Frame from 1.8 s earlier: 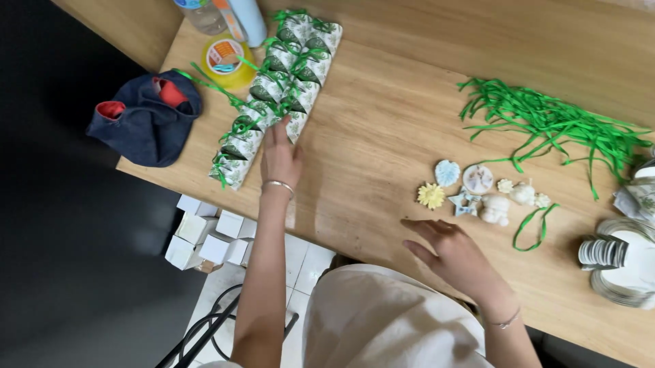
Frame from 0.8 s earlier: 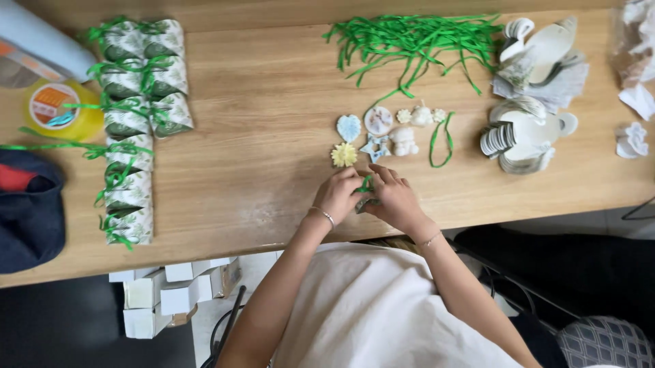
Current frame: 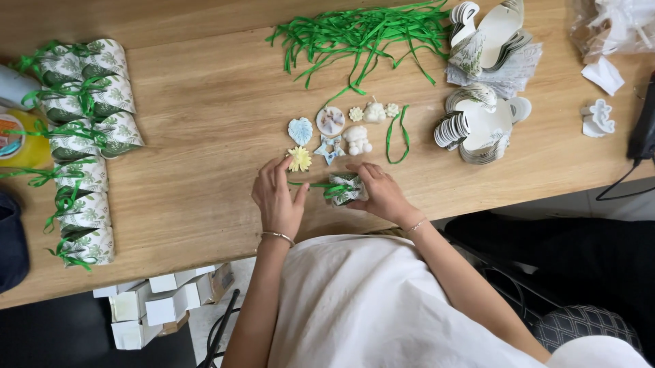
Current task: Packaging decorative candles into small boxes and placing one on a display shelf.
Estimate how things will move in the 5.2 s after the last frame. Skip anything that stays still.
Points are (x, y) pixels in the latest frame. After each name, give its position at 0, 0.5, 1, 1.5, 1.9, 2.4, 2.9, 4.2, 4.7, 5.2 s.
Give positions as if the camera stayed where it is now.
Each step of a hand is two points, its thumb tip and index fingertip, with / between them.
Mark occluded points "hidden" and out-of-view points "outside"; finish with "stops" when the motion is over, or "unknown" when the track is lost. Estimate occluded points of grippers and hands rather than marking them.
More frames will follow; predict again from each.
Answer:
leaf-patterned paper gift box: (346, 189) (348, 181) (353, 175) (353, 177) (354, 173) (372, 175) (366, 175) (356, 186) (352, 185) (346, 187)
green ribbon: (327, 187) (296, 185) (349, 179) (350, 186) (351, 181) (431, 180) (420, 121) hidden hidden hidden
left hand: (306, 186)/(289, 158) (352, 204)/(345, 169) (361, 193)/(349, 166) (355, 193)/(352, 171) (358, 188)/(351, 166) (406, 209)/(368, 139) (364, 126)/(360, 124) (349, 192)/(345, 185) (349, 192)/(343, 188) (335, 203)/(332, 189)
right hand: (352, 206)/(350, 167) (356, 182)/(357, 173) (360, 175)/(363, 169) (353, 179)/(354, 176) (360, 181)/(367, 177) (480, 151)/(476, 158) (454, 123)/(448, 120) (364, 181)/(364, 179) (362, 179)/(365, 178) (339, 195)/(346, 174)

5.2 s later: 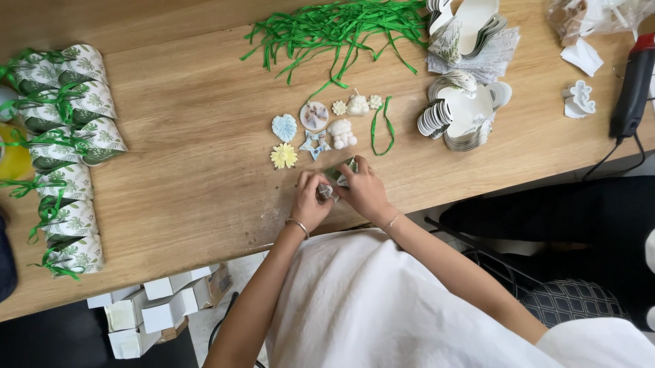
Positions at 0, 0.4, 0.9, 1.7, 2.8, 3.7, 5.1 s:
small printed plastic bag: hidden hidden (343, 172) (361, 163) (356, 147) (339, 162) (253, 215)
round cream flower candle: hidden hidden (345, 173) (361, 165) (341, 151) (319, 158) (356, 156)
left hand: (330, 196)/(325, 182) (332, 192)/(328, 180) (340, 208)/(330, 170) (343, 185)/(326, 161) (365, 155)/(342, 132) (340, 161)/(318, 146) (248, 154)/(267, 165)
right hand: (333, 188)/(339, 166) (341, 182)/(342, 168) (384, 166)/(381, 161) (354, 179)/(360, 154) (377, 147)/(372, 140) (390, 151)/(373, 153) (366, 162)/(364, 153)

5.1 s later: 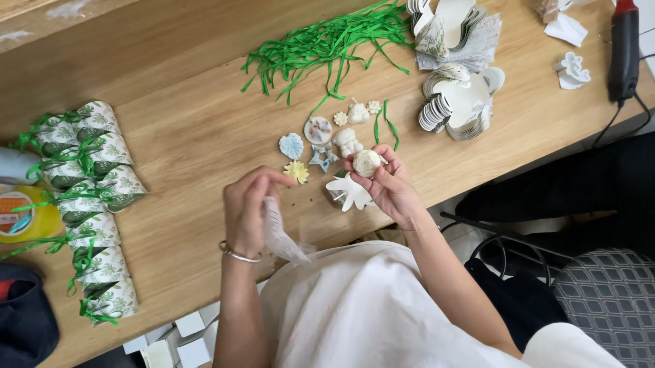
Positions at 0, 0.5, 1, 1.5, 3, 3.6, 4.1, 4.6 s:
small printed plastic bag: (280, 233) (435, 184) (472, 166) (437, 207) (379, 217) (361, 257) (365, 206) (409, 152)
round cream flower candle: (366, 163) (440, 143) (467, 130) (438, 116) (426, 87) (381, 125) (368, 136) (361, 134)
left hand: (268, 177)/(286, 184) (464, 146)/(437, 142) (477, 116)/(461, 119) (431, 161)/(424, 165) (379, 169)/(374, 173) (359, 225)/(355, 222) (333, 187)/(323, 195) (405, 128)/(383, 123)
right hand: (377, 166)/(373, 158) (444, 156)/(449, 128) (480, 140)/(474, 111) (456, 124)/(452, 94) (451, 81)/(438, 73) (386, 132)/(386, 114) (371, 144)/(373, 128) (411, 111)/(411, 125)

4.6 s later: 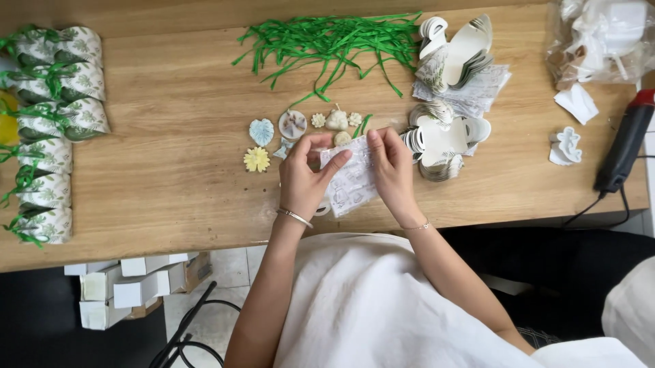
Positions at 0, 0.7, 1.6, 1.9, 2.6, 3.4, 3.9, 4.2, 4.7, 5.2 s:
leaf-patterned paper gift box: (323, 204) (323, 204) (323, 204) (323, 204) (323, 204) (321, 190) (329, 193) (358, 178) (534, 136) (440, 135)
small printed plastic bag: (350, 176) (399, 149) (495, 81) (483, 88) hidden hidden hidden hidden hidden hidden
stack of unfolded paper boxes: (455, 54) (455, 54) (457, 48) (456, 62) (438, 53) stops
left hand: (347, 152)/(330, 139) (374, 127)/(365, 130) (468, 67)/(463, 61) (464, 89)/(460, 81) (345, 142)/(340, 135) (314, 227)/(303, 229) (322, 208)/(302, 188) (341, 182)/(315, 143) (420, 149)/(428, 141) (414, 147)/(417, 124)
right hand: (368, 135)/(366, 149) (442, 173)/(433, 154) (507, 86)/(520, 73) (479, 87)/(499, 68) (426, 127)/(428, 118) (322, 215)/(321, 190) (324, 229)/(318, 207) (352, 216)/(333, 197) (485, 150)/(506, 138) (429, 160)/(422, 144)

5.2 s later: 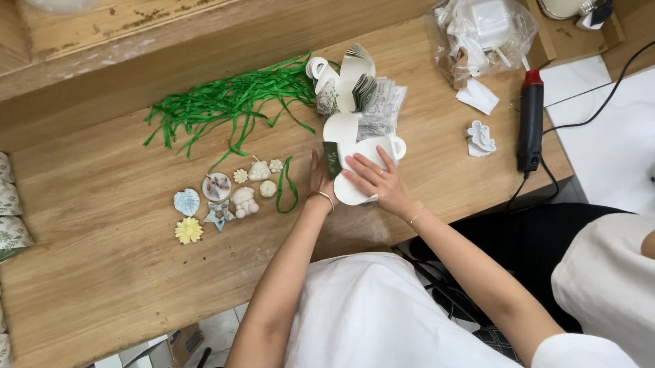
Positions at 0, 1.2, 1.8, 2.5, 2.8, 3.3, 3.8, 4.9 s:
left hand: (350, 170)/(344, 148) (339, 188)/(327, 161) (337, 185)/(329, 155) (336, 181)/(329, 153) (355, 172)/(335, 140) (365, 175)/(337, 138) (354, 177)/(335, 148) (249, 273)/(245, 279)
right hand: (359, 183)/(345, 171) (358, 201)/(356, 186) (357, 181)/(343, 176) (368, 183)/(377, 174) (350, 191)/(350, 182) (384, 165)/(389, 164) (379, 147)/(385, 140) (269, 200)/(275, 180)

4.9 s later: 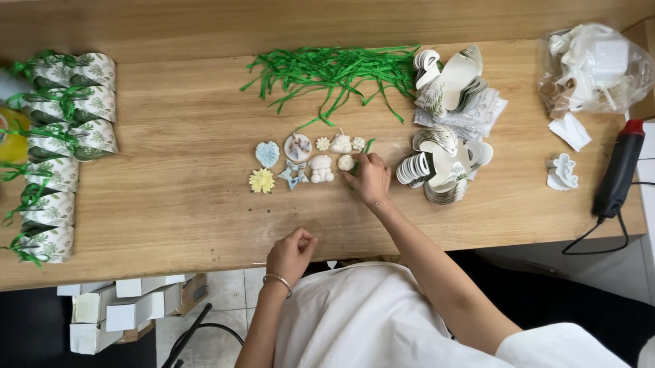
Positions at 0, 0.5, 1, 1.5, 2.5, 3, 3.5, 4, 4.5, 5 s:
round cream flower candle: (346, 163) (338, 173) (289, 196) (276, 242) outside outside outside outside outside outside
left hand: (316, 238)/(309, 243) (306, 236)/(293, 204) (290, 217)/(269, 187) (290, 253)/(254, 254) outside outside outside outside outside outside
right hand: (342, 176)/(353, 159) (332, 181)/(348, 171) (297, 208)/(292, 178) (292, 233)/(268, 222) outside outside outside outside outside outside

